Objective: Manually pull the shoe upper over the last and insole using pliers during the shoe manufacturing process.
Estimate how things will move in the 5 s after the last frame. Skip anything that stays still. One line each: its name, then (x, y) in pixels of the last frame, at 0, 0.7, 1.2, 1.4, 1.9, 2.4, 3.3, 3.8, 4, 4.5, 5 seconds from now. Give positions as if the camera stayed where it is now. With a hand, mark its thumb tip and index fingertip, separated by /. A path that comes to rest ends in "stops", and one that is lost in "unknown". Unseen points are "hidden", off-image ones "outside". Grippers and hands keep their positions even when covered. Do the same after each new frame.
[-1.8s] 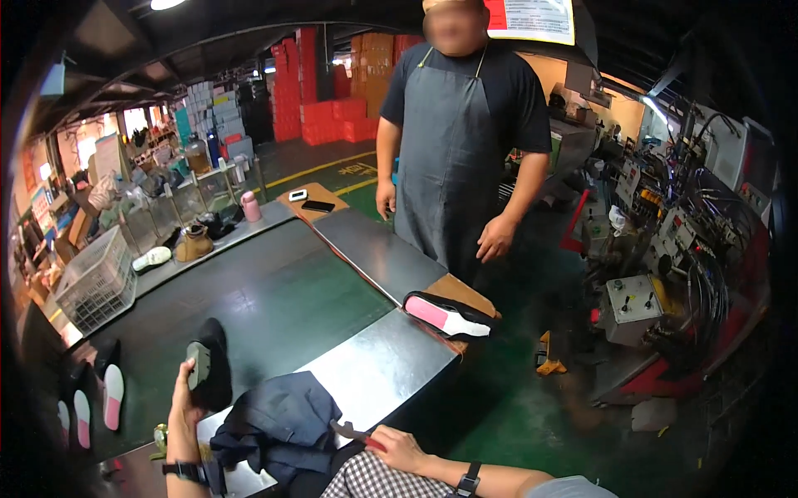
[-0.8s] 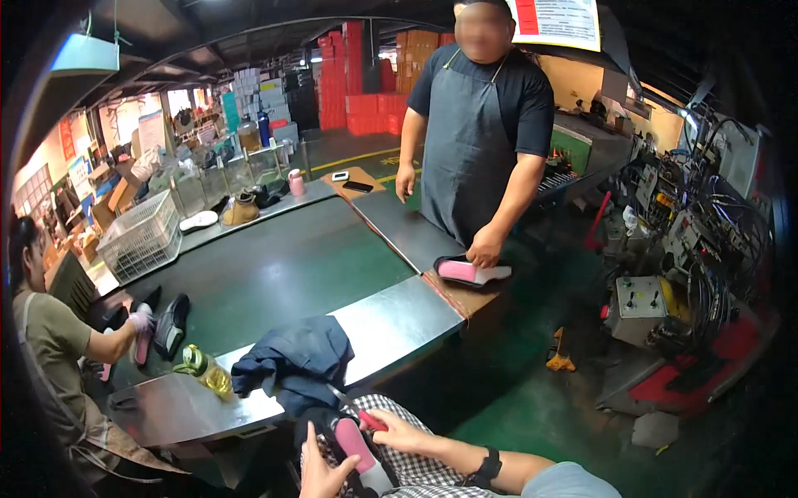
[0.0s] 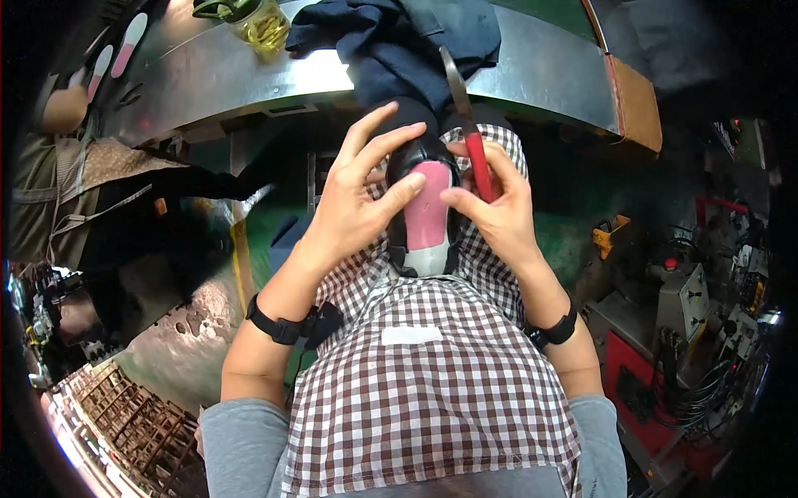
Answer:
red-handled lasting pliers: (468, 122) (467, 108) (497, 214) (494, 213) (494, 204) (494, 204) (505, 235) (516, 248) (512, 244) (503, 228) (518, 253)
black shoe on last with pink and white insole: (424, 209) (422, 206) (425, 209) (423, 212) (421, 209) (423, 207) (434, 181) (435, 188) (433, 187) (429, 188) (439, 192)
left hand: (419, 182)/(416, 132) (409, 143)/(412, 128) (412, 151)/(420, 129) (409, 136)/(416, 126) (422, 134)/(426, 124) (435, 193)/(433, 130) (451, 219)/(372, 114) (443, 243)/(424, 143) (440, 232)/(422, 143) (441, 226)/(414, 141) (446, 253)/(415, 153)
right hand: (448, 189)/(455, 155) (459, 157)/(462, 147) (515, 269)/(500, 261) (507, 264)/(495, 256) (511, 243)/(503, 248) (522, 254)/(488, 239) (468, 255)/(471, 235) (483, 271)/(479, 258) (498, 279)/(491, 278) (479, 240)/(481, 238) (469, 248)/(479, 242)

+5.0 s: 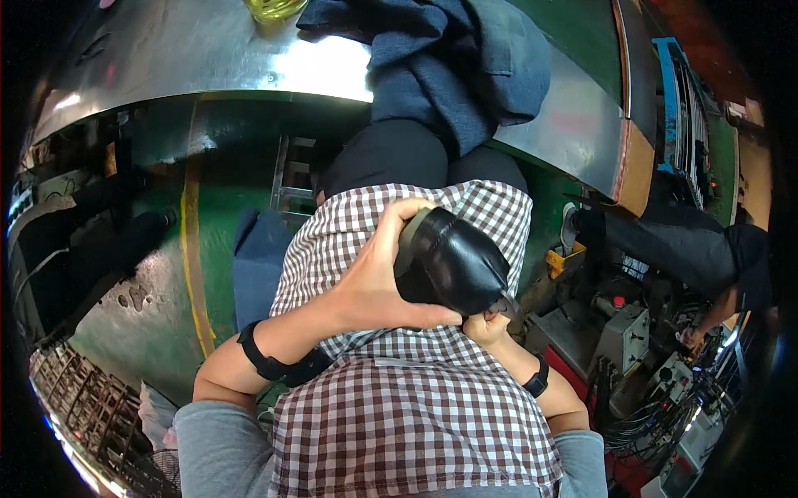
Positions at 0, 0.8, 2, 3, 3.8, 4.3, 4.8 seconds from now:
red-handled lasting pliers: (500, 309) (525, 323) (629, 205) (599, 218) (658, 146) (645, 210) (622, 187)
black shoe on last with pink and white insole: (451, 261) (409, 359) (532, 225) (553, 233) (639, 153) stops
left hand: (448, 326)/(431, 206) (403, 403)/(390, 307) (481, 265)/(484, 190) (503, 263)/(515, 196) outside outside outside
right hand: (454, 297)/(462, 289) (493, 338)/(494, 326) (569, 244)/(591, 257) (565, 254)/(580, 240) (650, 162)/(656, 165) (630, 209)/(630, 208) (585, 198)/(604, 194)

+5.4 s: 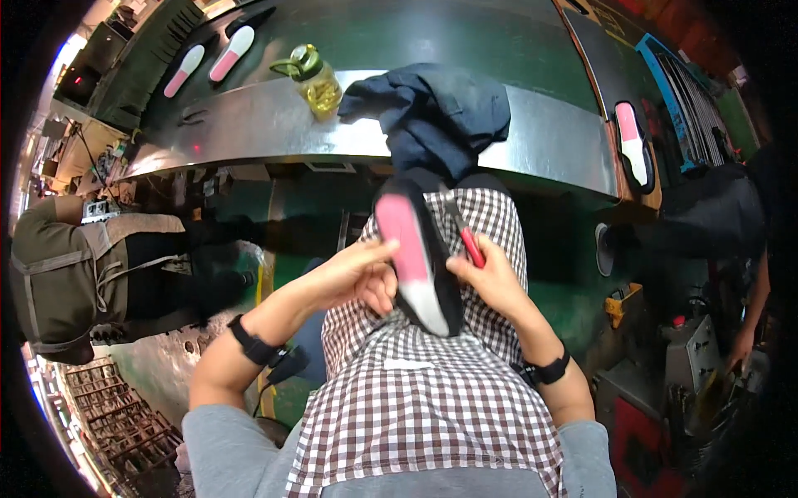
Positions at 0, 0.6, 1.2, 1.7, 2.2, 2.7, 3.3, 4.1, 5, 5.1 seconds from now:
red-handled lasting pliers: (463, 228) (495, 184) (493, 229) (488, 197) (515, 174) (489, 239) (493, 240) (482, 278) (491, 266) (489, 267)
black shoe on last with pink and white insole: (418, 258) (445, 248) (443, 253) (443, 241) (439, 238) (439, 246) (445, 249) (433, 228) stops
left hand: (383, 228)/(406, 266) (412, 246)/(409, 246) (419, 282)/(412, 228) (422, 212)/(414, 175) (432, 226)/(416, 165) (442, 232)/(423, 165) (459, 241)/(438, 164) (448, 266)/(387, 177) (447, 258)/(387, 181) (447, 258)/(387, 181)
right hand: (443, 264)/(463, 258) (469, 215)/(479, 207) (482, 269)/(490, 254) (463, 233)/(475, 212) (477, 214)/(486, 193) (496, 265)/(485, 265) (488, 264)/(491, 268) (456, 289)/(462, 270) (481, 290)/(477, 289) (477, 289)/(473, 287)

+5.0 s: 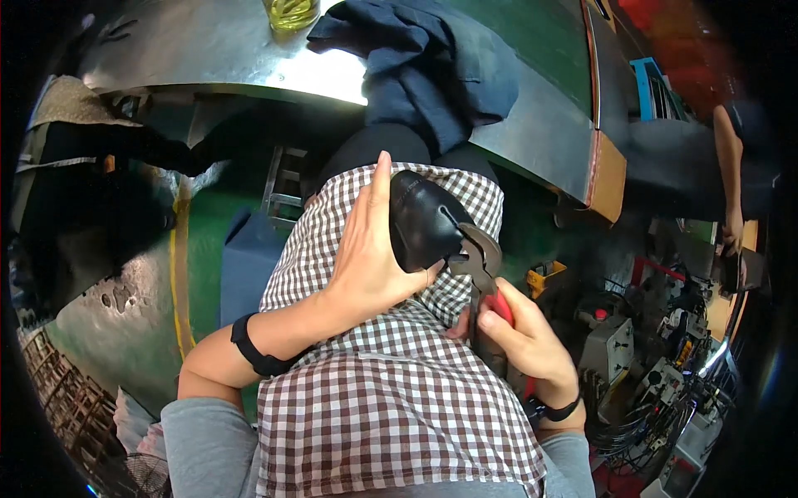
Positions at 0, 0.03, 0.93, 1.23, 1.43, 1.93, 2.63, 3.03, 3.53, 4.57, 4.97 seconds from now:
red-handled lasting pliers: (486, 284) (483, 283) (483, 291) (484, 301) (470, 349) (480, 276) (415, 232) (462, 226) (460, 197) (651, 182) (632, 174)
black shoe on last with pink and white insole: (426, 224) (426, 224) (422, 235) (416, 251) (391, 312) (364, 265) (363, 263) (416, 216) (418, 195) (625, 178) (615, 163)
left hand: (430, 258)/(377, 152) (429, 257)/(376, 152) (445, 283)/(372, 167) (433, 301)/(367, 188) (411, 344)/(365, 247) (362, 296)/(295, 195) (359, 310)/(356, 267) (372, 249)/(383, 209) (385, 228)/(381, 222) (401, 96)/(392, 46) outside
right hand: (477, 313)/(464, 302) (471, 310)/(458, 299) (443, 299)/(451, 279) (445, 315)/(465, 311) (462, 343)/(482, 333) (457, 300)/(464, 291) (415, 278)/(423, 260) (446, 256)/(436, 226) (441, 242)/(453, 224) (636, 190)/(642, 180) (624, 176)/(628, 183)

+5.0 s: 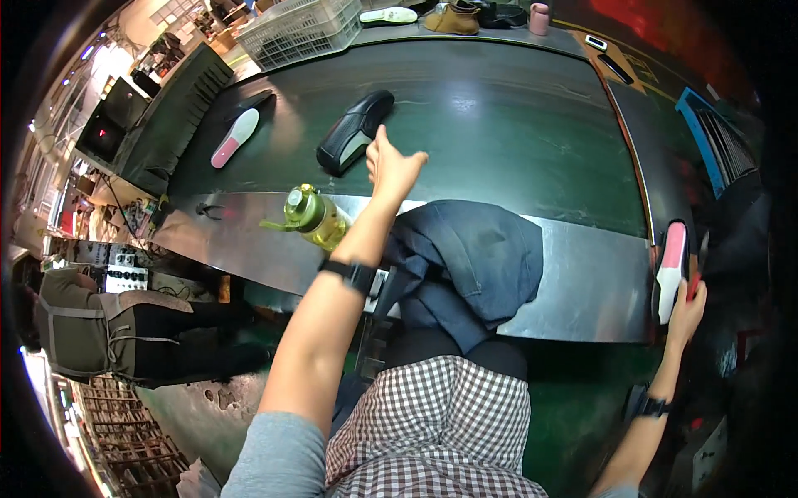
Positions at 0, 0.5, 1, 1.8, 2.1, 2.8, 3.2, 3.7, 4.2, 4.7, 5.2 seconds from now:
red-handled lasting pliers: (694, 271) (600, 356) (578, 353) (453, 441) (508, 420) (475, 388) (477, 404) (489, 385) (492, 355) (498, 396) (462, 433)
black shoe on last with pink and white insole: (354, 131) (362, 126) (383, 142) (385, 478) (429, 431) (429, 424) (437, 415) (427, 430) (429, 423) (426, 428) (422, 429)
left hand: (422, 160)/(376, 126) (360, 164)/(320, 136) (393, 131)/(392, 149) (349, 450)/(381, 468) (414, 430)/(410, 397) (415, 423)/(410, 373) (412, 431)/(410, 386) (415, 403)/(419, 360) (428, 380)/(443, 364) (433, 379)/(434, 369) (436, 373)/(432, 366)
right hand: (686, 280)/(693, 283) (581, 362)/(591, 356) (557, 364)/(565, 363) (438, 476)/(461, 452) (475, 440)/(488, 421) (456, 421)/(467, 399) (459, 436)/(480, 417) (448, 417)/(472, 380) (466, 381)/(484, 373) (480, 422)/(483, 412) (469, 482)/(454, 443)

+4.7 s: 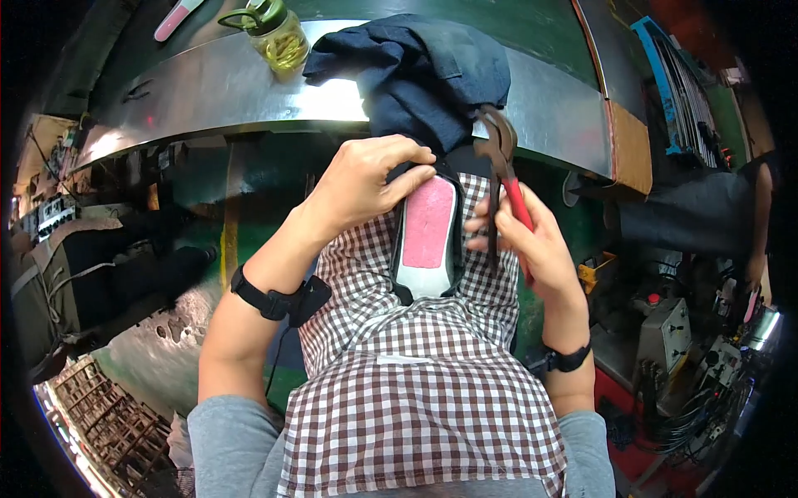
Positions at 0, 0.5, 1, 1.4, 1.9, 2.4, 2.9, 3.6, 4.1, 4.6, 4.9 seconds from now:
red-handled lasting pliers: (506, 178) (479, 224) (478, 199) (496, 218) (472, 251) (479, 265) (497, 311) (486, 284) (492, 283) (483, 322) (521, 310)
black shoe on last with pink and white insole: (428, 232) (424, 234) (424, 232) (434, 233) (408, 239) (414, 223) (425, 261) (413, 232) (419, 239) (393, 298) (392, 326)
left hand: (424, 171)/(423, 158) (427, 162)/(420, 156) (432, 189)/(418, 131) (449, 222)/(424, 140) (427, 240)/(371, 151) (431, 259)/(355, 161) (437, 299)/(358, 201) (429, 269)/(353, 182) (429, 280)/(352, 189) (415, 338)/(341, 244) (409, 360)/(341, 305)
right hand: (493, 213)/(489, 206) (506, 289)/(465, 248) (518, 255)/(475, 239) (528, 276)/(501, 266) (461, 284)/(468, 286) (448, 284)/(453, 272) (477, 331)/(478, 314) (474, 312)/(482, 309) (458, 293)/(473, 293) (482, 325)/(488, 314) (494, 318)/(508, 311)

